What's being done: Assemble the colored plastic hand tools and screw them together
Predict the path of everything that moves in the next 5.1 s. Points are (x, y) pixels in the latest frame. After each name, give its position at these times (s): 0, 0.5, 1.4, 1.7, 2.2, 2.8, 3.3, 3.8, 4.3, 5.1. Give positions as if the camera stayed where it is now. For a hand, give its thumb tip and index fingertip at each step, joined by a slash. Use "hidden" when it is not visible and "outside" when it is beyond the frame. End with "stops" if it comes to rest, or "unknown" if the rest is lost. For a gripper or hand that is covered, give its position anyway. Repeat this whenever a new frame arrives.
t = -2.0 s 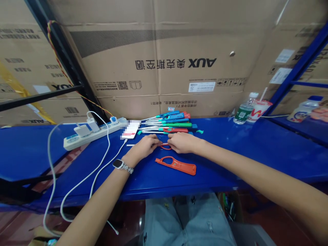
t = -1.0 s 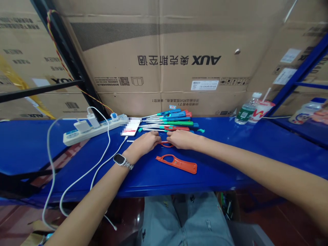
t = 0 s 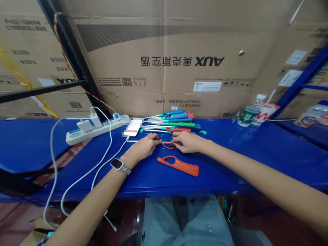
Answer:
left hand: (155, 144)/(163, 143) (150, 145)/(156, 141) (153, 146)/(157, 143) (153, 146)/(157, 144) (153, 147)/(157, 143) (156, 144)/(161, 145) (156, 144)/(162, 144) (156, 142)/(161, 143) (158, 143)/(161, 143) (159, 143)/(163, 145)
right hand: (175, 145)/(173, 148) (176, 150)/(170, 144) (169, 143)/(168, 143) (161, 144)/(160, 144) (162, 144)/(160, 145) (163, 145)/(161, 143) (165, 145)/(163, 144) (162, 144)/(162, 146) (166, 144)/(161, 139) (167, 142)/(161, 141)

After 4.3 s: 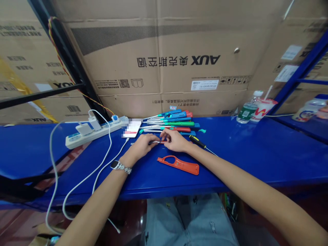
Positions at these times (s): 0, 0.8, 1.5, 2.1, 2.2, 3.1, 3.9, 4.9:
red lighter body half with inner mechanism: (166, 141) (165, 142) (165, 141) (167, 142) (167, 142) (165, 143) (170, 144) (175, 144)
left hand: (158, 143)/(161, 143) (158, 143)/(163, 145) (155, 143)/(159, 143) (154, 143)/(158, 143) (154, 142)/(159, 143) (156, 144)/(162, 146) (162, 144)/(161, 146) (173, 149)/(172, 141)
right hand: (166, 144)/(161, 139) (167, 142)/(161, 141) (166, 142)/(160, 141) (161, 144)/(161, 146) (161, 143)/(161, 146) (167, 142)/(163, 143) (174, 140)/(168, 140) (183, 143)/(178, 143)

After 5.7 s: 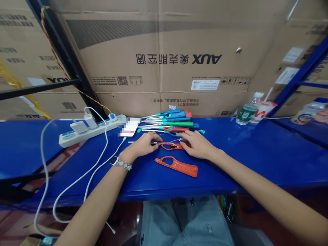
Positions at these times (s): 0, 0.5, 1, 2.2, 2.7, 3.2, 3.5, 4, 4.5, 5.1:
left hand: (158, 144)/(163, 143) (157, 139)/(161, 139) (163, 140)/(163, 142) (164, 141)/(164, 141) (163, 142)/(164, 142) stops
right hand: (181, 142)/(175, 138) (177, 136)/(174, 139) (176, 138)/(175, 141) (165, 140)/(164, 143) (166, 141)/(166, 143) (167, 138)/(166, 139) (167, 141)/(165, 140) (170, 141)/(164, 141) (170, 142)/(166, 144) (167, 144)/(164, 140)

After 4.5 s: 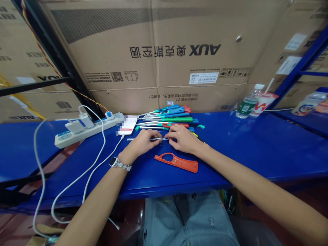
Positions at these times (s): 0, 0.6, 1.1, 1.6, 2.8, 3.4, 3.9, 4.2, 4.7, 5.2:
red lighter body half with inner mechanism: (170, 141) (171, 140) (170, 143) (170, 139) (168, 141) (173, 143) (179, 142) stops
left hand: (159, 140)/(162, 140) (161, 139)/(163, 140) (164, 140)/(165, 139) (162, 140)/(166, 140) (160, 144)/(165, 144) (161, 143)/(162, 146) (173, 146)/(173, 142) stops
right hand: (170, 138)/(166, 141) (167, 141)/(163, 137) (165, 139)/(164, 140) (167, 139)/(164, 138) (167, 141)/(161, 139) (182, 143)/(177, 140) (186, 139)/(181, 137) (184, 140)/(182, 140) (181, 142)/(180, 137) (184, 140)/(181, 138)

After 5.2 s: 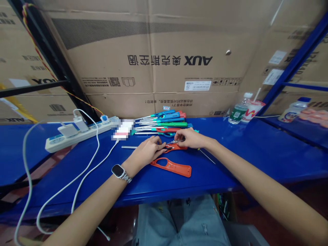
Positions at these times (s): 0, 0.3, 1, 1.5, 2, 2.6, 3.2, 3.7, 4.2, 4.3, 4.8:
red lighter body half with inner mechanism: (173, 147) (173, 147) (172, 147) (171, 148) (170, 148) (167, 148) (167, 148) (166, 148) stops
left hand: (166, 149)/(167, 145) (165, 149)/(167, 145) (165, 148)/(167, 145) (166, 148)/(166, 145) (165, 149)/(166, 145) (166, 153)/(165, 146) (161, 148)/(163, 149) (161, 148)/(161, 151) (156, 147)/(158, 151) (155, 148)/(158, 152) (150, 151)/(160, 143)
right hand: (178, 144)/(175, 142) (176, 143)/(173, 140) (174, 141)/(173, 139) (174, 144)/(173, 145) (174, 151)/(169, 146) (174, 152)/(170, 145) (174, 152)/(170, 145) (166, 145)/(165, 146) (171, 146)/(172, 151) (172, 149)/(172, 152) (174, 152)/(169, 149)

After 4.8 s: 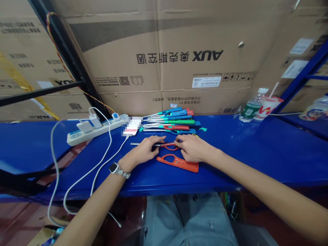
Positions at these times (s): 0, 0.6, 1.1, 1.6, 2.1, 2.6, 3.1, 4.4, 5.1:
red lighter body half with inner mechanism: (171, 146) (171, 145) (172, 145) (172, 145) (172, 144) (180, 143) (180, 143) (175, 146) (176, 146)
small teal plastic trigger: (203, 129) (203, 129) (203, 129) (203, 129) (203, 129) (204, 129) (203, 128) (172, 144) (174, 144)
left hand: (158, 147)/(167, 140) (153, 147)/(161, 139) (156, 145)/(161, 145) (156, 146)/(161, 148) (155, 147)/(161, 141) (190, 130)/(193, 130) (197, 129)/(201, 125) (169, 142)/(172, 145) (170, 143)/(172, 145)
right hand: (182, 148)/(177, 146) (181, 150)/(176, 144) (182, 149)/(176, 145) (182, 149)/(175, 145) (181, 145)/(173, 140) (204, 132)/(202, 128) (200, 130)/(201, 129) (179, 142)/(177, 138) (179, 142)/(178, 140)

